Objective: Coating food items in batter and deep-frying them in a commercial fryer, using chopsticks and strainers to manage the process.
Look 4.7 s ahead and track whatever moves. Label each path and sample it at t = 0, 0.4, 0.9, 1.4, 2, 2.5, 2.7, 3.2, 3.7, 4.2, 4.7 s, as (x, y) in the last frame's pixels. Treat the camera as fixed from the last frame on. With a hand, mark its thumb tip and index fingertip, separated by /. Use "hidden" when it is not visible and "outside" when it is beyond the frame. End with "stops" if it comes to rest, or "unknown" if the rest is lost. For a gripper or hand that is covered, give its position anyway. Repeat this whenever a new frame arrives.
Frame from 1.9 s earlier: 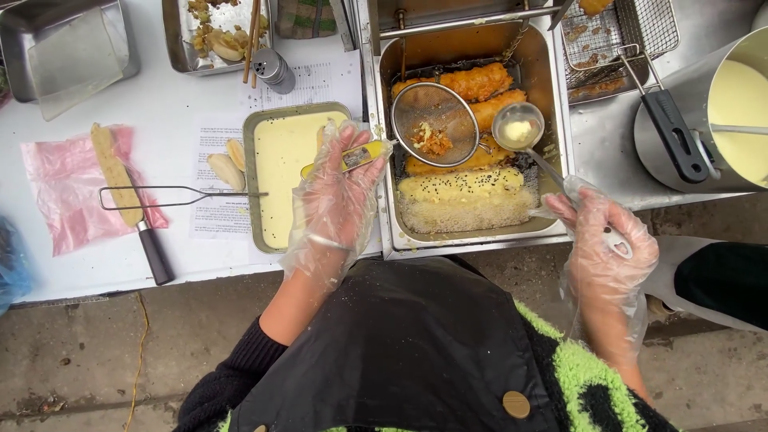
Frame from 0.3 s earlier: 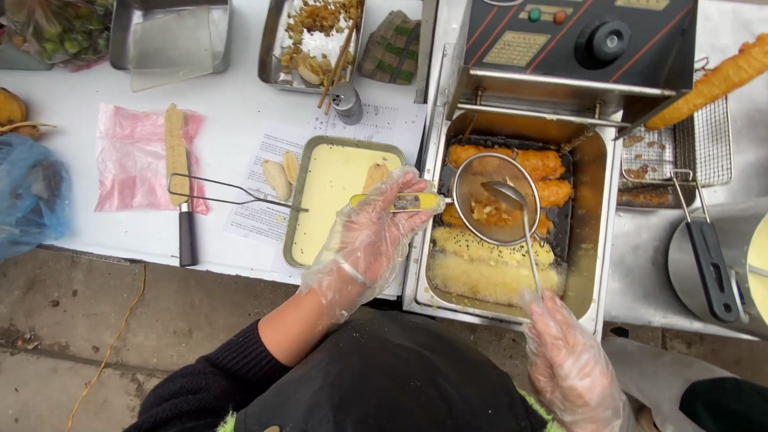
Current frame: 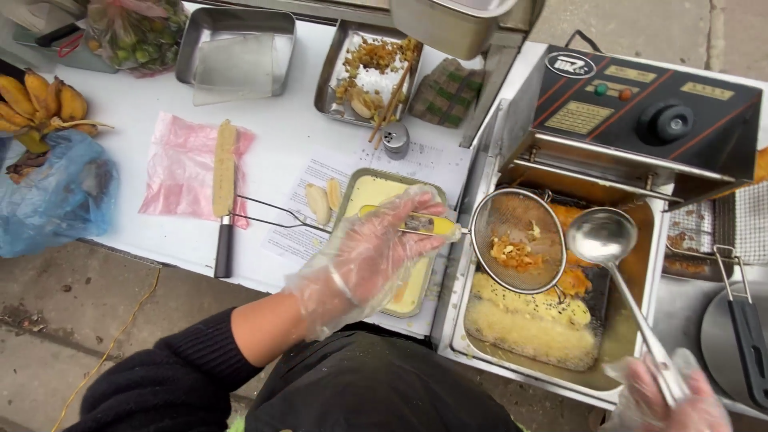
mesh strainer with yellow handle: (498, 238) (330, 69) (374, 88) (359, 85) (359, 72) stops
steel ladle: (622, 286) (477, 209) (367, 98) (341, 116) stops
pair of wooden chopsticks: (392, 98) (388, 102) (383, 107) (378, 112) (348, 101) (553, 414) (560, 375) (631, 419) (651, 425) (597, 297) (537, 239)
left hand: (416, 203)/(424, 198) (216, 42)/(238, 38) (343, 47)/(369, 52) (309, 103)/(338, 102) (187, 107)/(195, 93) (238, 125)/(247, 115) (229, 131)/(237, 117) (248, 193)/(254, 177) (233, 221)/(225, 205) (215, 206)/(190, 190) (246, 201)/(239, 190)
right hand: (678, 359)/(645, 355) (518, 252)/(513, 251) (338, 110)/(330, 82) (399, 103)/(401, 104) (339, 93)/(347, 86) (560, 374)/(555, 382) (571, 390)/(553, 381) (624, 405)/(610, 373) (638, 393)/(625, 373) (575, 295)/(583, 269) (542, 223)/(526, 226)

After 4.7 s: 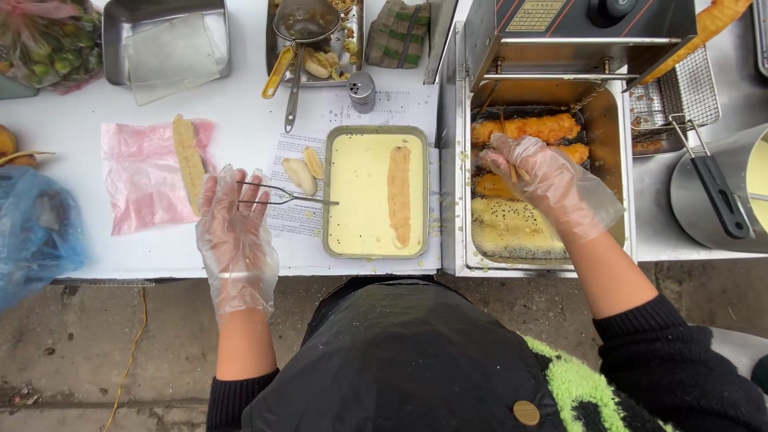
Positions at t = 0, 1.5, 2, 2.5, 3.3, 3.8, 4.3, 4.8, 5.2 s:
pair of wooden chopsticks: (512, 150) (674, 172) (667, 178) (659, 205) (659, 221) (661, 233) (663, 250) (709, 247) outside
wire dipping rack with long handle: (296, 198) (288, 185) (303, 176) (314, 182) (312, 191) (298, 164) (321, 179) (320, 177) (316, 189)
long flattened banana slice: (400, 196) (400, 196) (400, 196) (394, 198) (385, 189) (337, 189) (376, 195) (376, 198) hidden
golden sesame banana fritter: (526, 128) (612, 114) (606, 129) (596, 150) (595, 162) (601, 174) (596, 181) (625, 179) (713, 98)
left hand: (228, 178)/(214, 175) (253, 150)/(264, 142) (272, 133)/(282, 136) (265, 143)/(276, 145) (275, 166)/(282, 163) (284, 120)/(294, 120) (292, 139)/(298, 138) (286, 135)/(294, 130) (275, 146)/(276, 149)
right hand: (514, 133)/(499, 142) (741, 180)/(702, 179) (723, 186)/(690, 179) (715, 215)/(683, 208) (717, 231)/(683, 230) (726, 248)/(686, 239) (729, 267)/(685, 250) outside/(729, 243) outside

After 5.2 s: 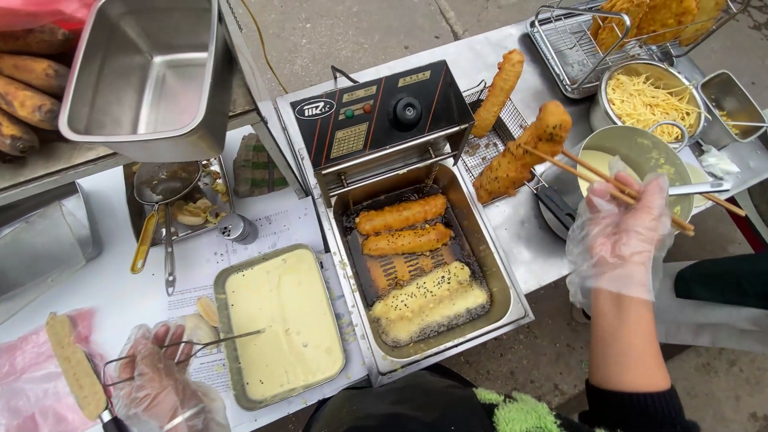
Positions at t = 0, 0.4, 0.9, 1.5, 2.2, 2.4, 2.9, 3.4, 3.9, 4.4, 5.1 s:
pair of wooden chopsticks: (610, 187) (543, 111) (547, 102) (538, 98) (546, 117) (547, 128) (475, 261) (460, 271) (445, 243) (439, 251) (451, 235)
wire dipping rack with long handle: (216, 342) (221, 354) (222, 361) (237, 348) (255, 338) (248, 337) (220, 355) (216, 361) stops
golden sesame banana fritter: (523, 152) (481, 108) (472, 130) stops
golden sesame banana fritter: (401, 215) (401, 215) (401, 215) (401, 215) (401, 215) (401, 215) (401, 215) (401, 215) (402, 215) (397, 219) (389, 228)
golden sesame banana fritter: (407, 240) (407, 240) (407, 240) (407, 240) (407, 240) (407, 240) (405, 246) (392, 286) (358, 322) stops
golden sesame banana fritter: (498, 92) (498, 92) (498, 92) (487, 98) (473, 104) (473, 104) hidden hidden hidden hidden hidden
left hand: (140, 334)/(146, 333) (141, 368)/(142, 369) (128, 375)/(130, 372) (151, 362)/(146, 373) (174, 345)/(177, 355) (170, 344)/(167, 347) (161, 349)/(173, 338) (164, 351)/(172, 342) (160, 353)/(165, 349) (168, 348)/(170, 344) (162, 350)/(165, 355)
right hand: (660, 176)/(618, 179) (581, 95)/(547, 101) (556, 77)/(536, 86) (552, 75)/(524, 85) (563, 103)/(541, 105) (573, 114)/(551, 117) (463, 270)/(460, 265) (431, 255)/(435, 265) (429, 246)/(426, 232) (420, 255)/(425, 250) (436, 236)/(430, 233)

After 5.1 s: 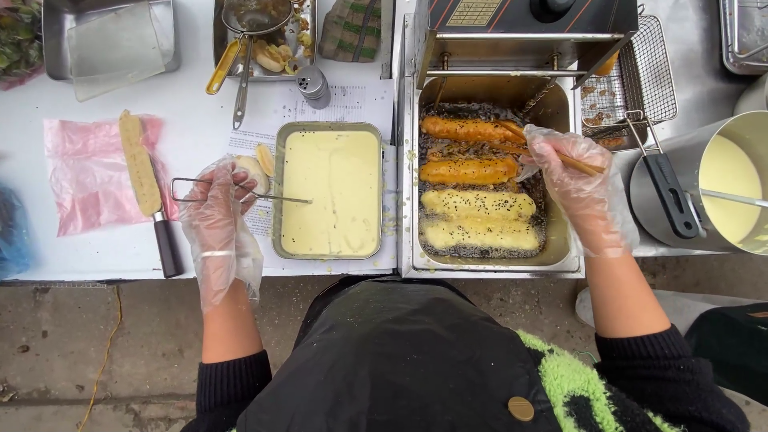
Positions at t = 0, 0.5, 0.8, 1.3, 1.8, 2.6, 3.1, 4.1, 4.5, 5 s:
pair of wooden chopsticks: (552, 150) (570, 205) (545, 206) (542, 237) (551, 241) (567, 203) (582, 173) (570, 200) (527, 236) (528, 248)
pale battered banana fritter: (478, 204) (477, 199) (481, 177) (476, 182) (476, 182) (473, 179) (474, 176) (480, 180) stops
pale battered banana fritter: (480, 235) (480, 235) (480, 235) (473, 235) (472, 229) (470, 213) (470, 213) (470, 213) (467, 221) (476, 209)
left hand: (225, 164)/(227, 171) (217, 169)/(225, 169) (218, 165)/(227, 165) (219, 163)/(227, 164) (219, 163)/(226, 164) (219, 159)/(227, 160) (218, 159)/(225, 160) (222, 155)/(229, 160) (210, 155)/(222, 150) (195, 129)/(216, 133)
right hand: (535, 144)/(526, 142) (544, 203)/(548, 198) (527, 212)/(525, 197) (528, 239)/(520, 217) (558, 243)/(536, 228) (542, 198)/(545, 194) (579, 144)/(572, 157) (547, 182)/(549, 189) (504, 242)/(509, 229) (512, 238)/(513, 233)

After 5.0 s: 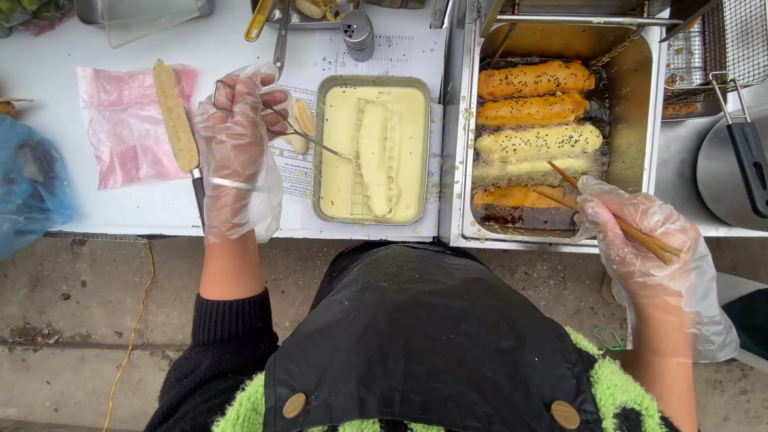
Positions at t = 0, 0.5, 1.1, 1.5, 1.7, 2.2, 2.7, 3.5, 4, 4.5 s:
pair of wooden chopsticks: (608, 216) (582, 200) (575, 217) (573, 214) (584, 215) (595, 223) (596, 223) (592, 225) (594, 219) (686, 346)
wire dipping rack with long handle: (307, 138) (352, 136) (345, 140) (335, 139) (334, 141) (327, 145) (320, 146) (316, 112) (430, 114) hidden
long flattened banana slice: (377, 158) (362, 137) (356, 142) (361, 143) (360, 145) (355, 142) (358, 141) (351, 113) (451, 124) hidden
left hand: (249, 71)/(269, 77) (350, 11)/outside outside/(350, 19) outside outside outside outside outside outside outside
right hand: (590, 205)/(590, 199) (580, 173)/(568, 183) (565, 196)/(561, 208) (571, 192)/(568, 205) (583, 197)/(575, 213) (596, 205)/(590, 214) (596, 208)/(595, 218) (590, 208)/(582, 217) (596, 201)/(584, 211) (738, 364)/(708, 343)

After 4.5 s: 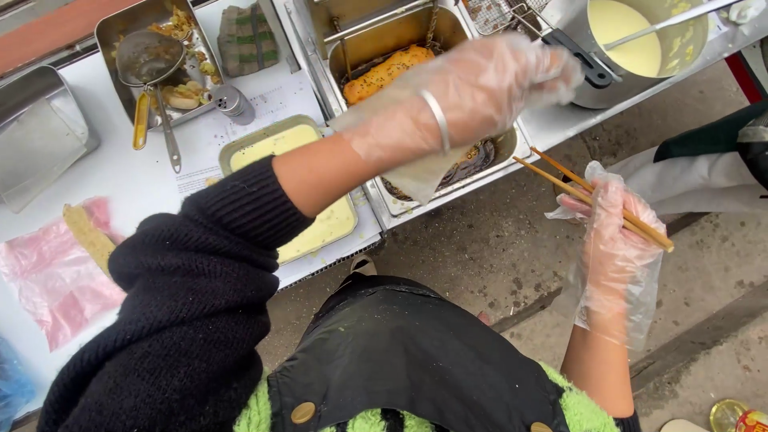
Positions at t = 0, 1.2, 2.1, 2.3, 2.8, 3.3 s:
pair of wooden chopsticks: (594, 199) (635, 254) (203, 106) (207, 101) (188, 90) (188, 90)
wire dipping rack with long handle: hidden (482, 132) (204, 221) stops
left hand: (550, 83)/(577, 93) (602, 233)/(581, 208) (163, 234)/(121, 200) (111, 282)/(90, 249) (0, 306)/outside outside
right hand: (608, 180)/(589, 181) (662, 261)/(640, 259) (128, 130)/(124, 120) (158, 108)/(140, 99) (122, 304)/(73, 320) (238, 250)/(252, 227)

